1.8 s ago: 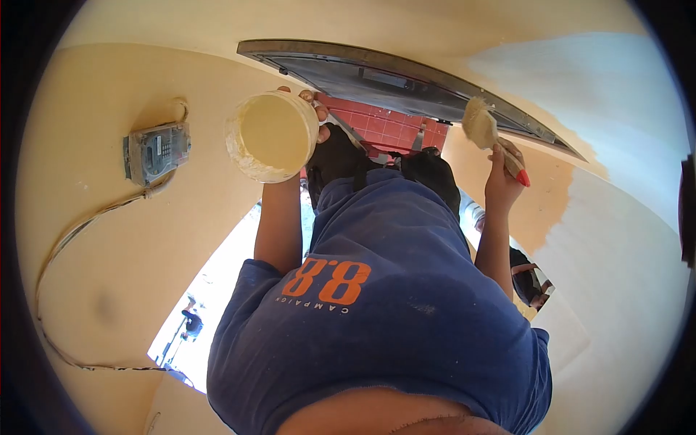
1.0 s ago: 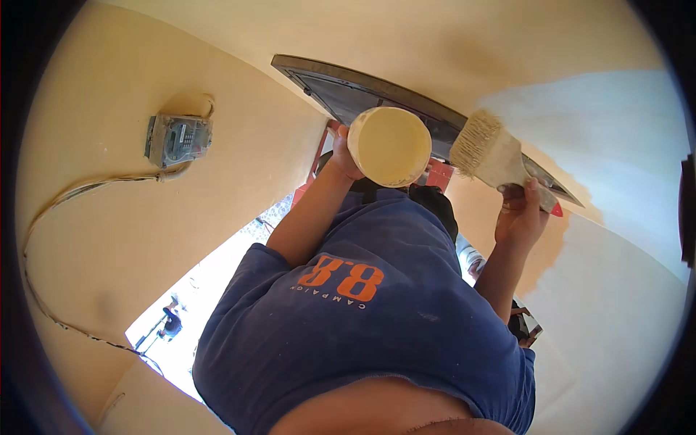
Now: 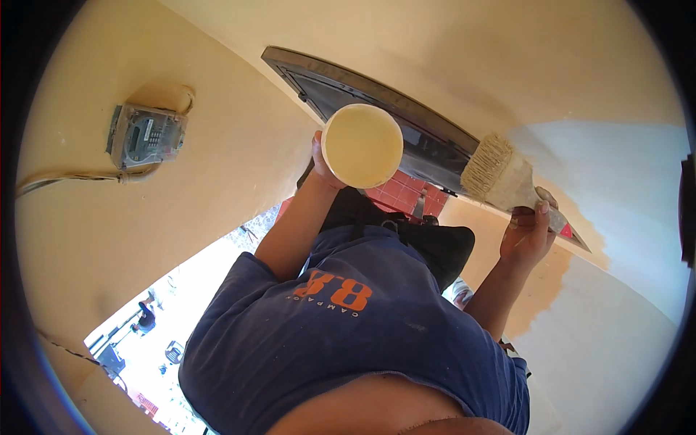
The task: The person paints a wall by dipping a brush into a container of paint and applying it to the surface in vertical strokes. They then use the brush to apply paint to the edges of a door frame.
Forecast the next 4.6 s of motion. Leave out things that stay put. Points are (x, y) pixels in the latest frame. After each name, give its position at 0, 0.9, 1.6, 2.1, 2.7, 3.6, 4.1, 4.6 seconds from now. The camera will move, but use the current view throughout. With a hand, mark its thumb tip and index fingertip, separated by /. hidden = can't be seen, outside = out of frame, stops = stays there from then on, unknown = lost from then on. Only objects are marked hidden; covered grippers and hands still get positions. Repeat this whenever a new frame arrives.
white plastic paint cup: (362, 146) (413, 171) (416, 181) (369, 185) (392, 188) stops
wide paintbrush with red-tipped handle: (514, 185) (503, 225) (528, 208) (494, 188) (464, 215) (439, 210) (434, 212) (433, 211)
left hand: (312, 127)/(367, 117) (392, 157)/(424, 155) (376, 172)/(415, 163) (325, 184)/(368, 164) (365, 183)/(407, 162) (365, 186)/(402, 155) (366, 190)/(404, 158) (365, 189)/(405, 162)
right hand: (546, 204)/(544, 189) (522, 245)/(522, 232) (555, 245)/(557, 223) (533, 212)/(534, 190) (494, 198)/(491, 192) (435, 209)/(442, 202) (429, 212)/(436, 207) (426, 212)/(436, 206)

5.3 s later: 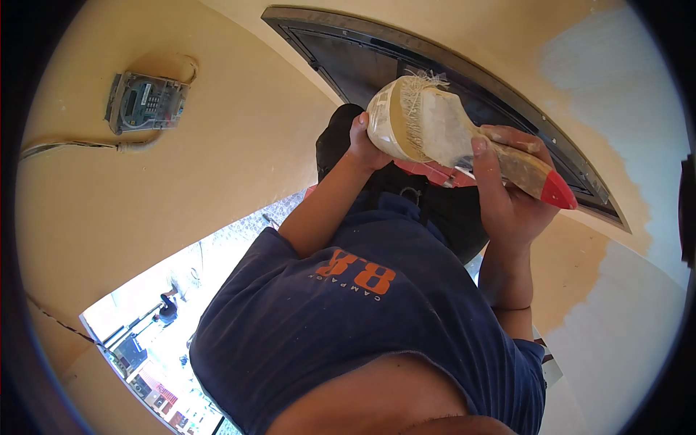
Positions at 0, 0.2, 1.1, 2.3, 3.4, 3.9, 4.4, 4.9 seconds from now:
white plastic paint cup: (396, 119) (395, 121) (420, 120) (420, 117) (420, 124) (420, 116) stops
wide paintbrush with red-tipped handle: (470, 141) (480, 143) (560, 130) (592, 112) (465, 165) (446, 154) (443, 156) (454, 167)
left hand: (360, 112)/(411, 84) (359, 111)/(410, 83) (372, 112)/(420, 89) (377, 106)/(420, 97) (373, 115)/(423, 95) stops
right hand: (476, 143)/(490, 132) (493, 151)/(506, 138) (611, 177)/(632, 163) (645, 173)/(656, 149) (470, 182)/(484, 161) (449, 177)/(453, 153) (442, 189)/(443, 163) (449, 192)/(458, 168)

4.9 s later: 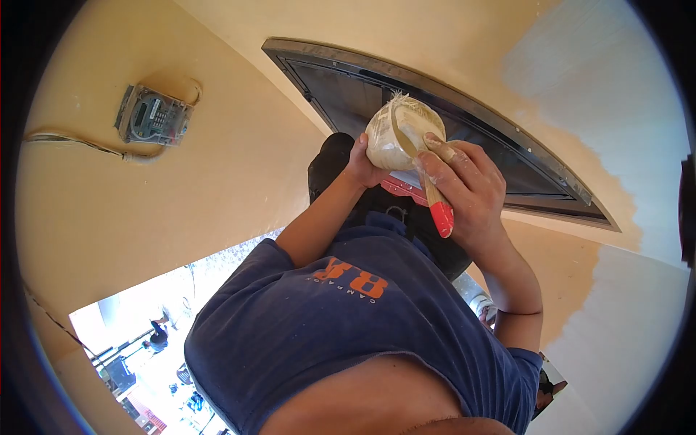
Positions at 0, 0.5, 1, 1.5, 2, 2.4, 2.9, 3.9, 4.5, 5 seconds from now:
white plastic paint cup: (401, 133) (405, 133) (401, 128) (400, 125) (408, 126) (403, 134) (418, 134) (395, 44) (305, 40) (292, 56)
wide paintbrush with red-tipped handle: (422, 158) (451, 150) (471, 150) (484, 123) (484, 133) (472, 140) (488, 155) (628, 96) hidden hidden
left hand: (357, 130)/(402, 114) (364, 127)/(405, 109) (357, 125)/(398, 110) (346, 117)/(398, 104) (359, 113)/(411, 104) (360, 120)/(409, 111) (380, 118)/(429, 112) (330, 37)/(395, 25) (255, 42)/(309, 33) (263, 57)/(293, 55)
right hand: (420, 181)/(424, 157) (451, 160)/(457, 147) (469, 166)/(478, 155) (506, 150)/(520, 140) (519, 161)/(526, 151) (506, 161)/(506, 148) (512, 176)/(513, 162) (647, 124)/(636, 95) unknown

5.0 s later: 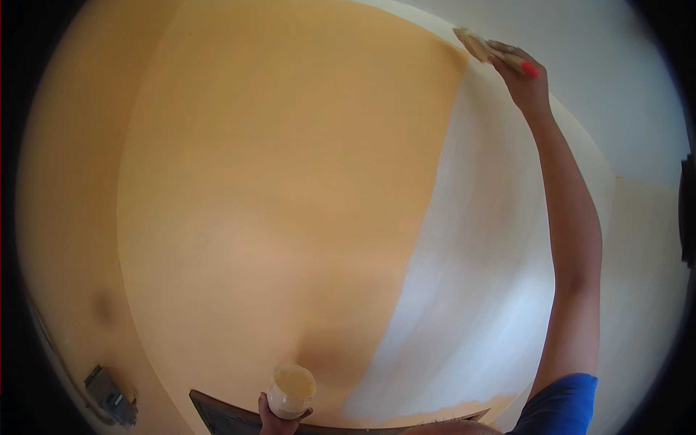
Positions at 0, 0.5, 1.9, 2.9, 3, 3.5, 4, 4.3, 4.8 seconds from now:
white plastic paint cup: (291, 391) (241, 401) hidden (274, 404) (275, 405) (273, 410) (276, 410) (274, 415) (274, 405)
wide paintbrush with red-tipped handle: (493, 52) (359, 80) (453, 13) (436, 154) (438, 197) (447, 50) (449, 125) (446, 116) (466, 19)
left hand: (259, 394)/(287, 390) (213, 400)/(238, 397) unknown
right hand: (493, 58)/(492, 46) (365, 86)/(360, 73) (460, 15)/(459, 10) (446, 160)/(437, 148) (448, 194)/(441, 183) (454, 61)/(447, 46) (458, 138)/(451, 125) (461, 130)/(446, 111) (470, 29)/(466, 16)

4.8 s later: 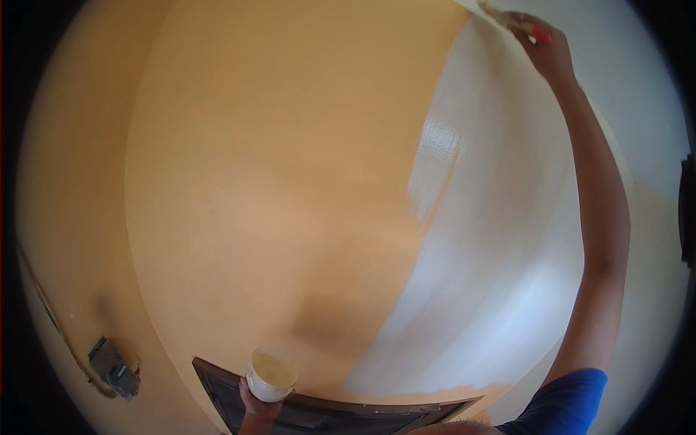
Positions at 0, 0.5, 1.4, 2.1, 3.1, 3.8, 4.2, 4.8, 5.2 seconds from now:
white plastic paint cup: (272, 375) (282, 377) (325, 383) (329, 384) (331, 382) (325, 380) (322, 379) (317, 381) (299, 379)
wide paintbrush with red-tipped handle: (511, 22) (502, 133) (535, 132) (530, 146) (507, 180) (520, 209) (430, 308) (408, 349) (494, 270)
left hand: (238, 378)/(265, 362) (247, 380)/(272, 364) (282, 382)/(312, 363) (287, 383)/(316, 362) (289, 378)/(317, 361) (284, 374)/(313, 358) (284, 373)/(313, 358) (278, 374)/(312, 360) (267, 370)/(302, 360)
right hand: (514, 32)/(512, 18) (504, 136)/(497, 121) (538, 141)/(538, 127) (527, 157)/(524, 146) (505, 184)/(502, 165) (502, 211)/(499, 199) (445, 320)/(438, 313) (419, 350)/(410, 340) (467, 260)/(471, 255)

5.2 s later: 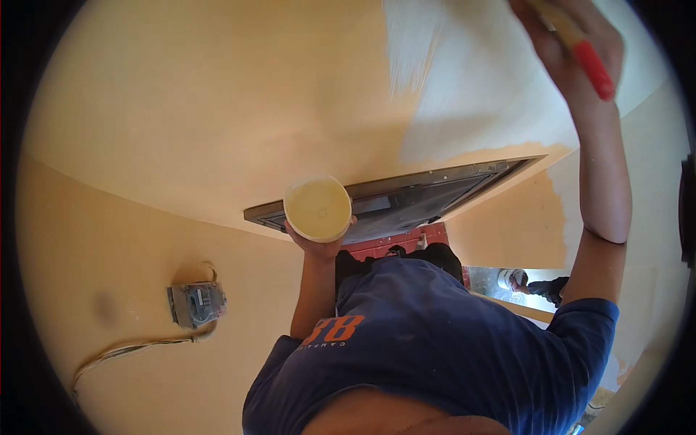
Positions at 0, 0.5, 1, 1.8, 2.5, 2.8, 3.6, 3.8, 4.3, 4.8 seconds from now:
white plastic paint cup: (318, 209) (325, 203) (332, 203) (331, 213) (333, 215) (329, 216) (333, 229) (333, 230) (336, 229) (337, 226)
wide paintbrush with red-tipped handle: (565, 29) (421, 106) (407, 127) (399, 175) (412, 161) (428, 180) (416, 122) (402, 157) (431, 124) (407, 152)
left hand: (281, 216)/(312, 185) (285, 210)/(318, 179) (291, 212)/(324, 181) (293, 218)/(325, 192) (293, 219)/(325, 193) (290, 219)/(327, 192) (301, 230)/(328, 208) (299, 228)/(326, 208) (304, 224)/(331, 207) (305, 222)/(333, 206)
right hand: outside (437, 123)/(421, 109) (426, 141)/(409, 127) (410, 181)/(401, 172) (415, 177)/(414, 165) (436, 172)/(432, 174) (412, 140)/(421, 134) (401, 161)/(406, 162) (428, 125)/(429, 129) (405, 151)/(407, 157)

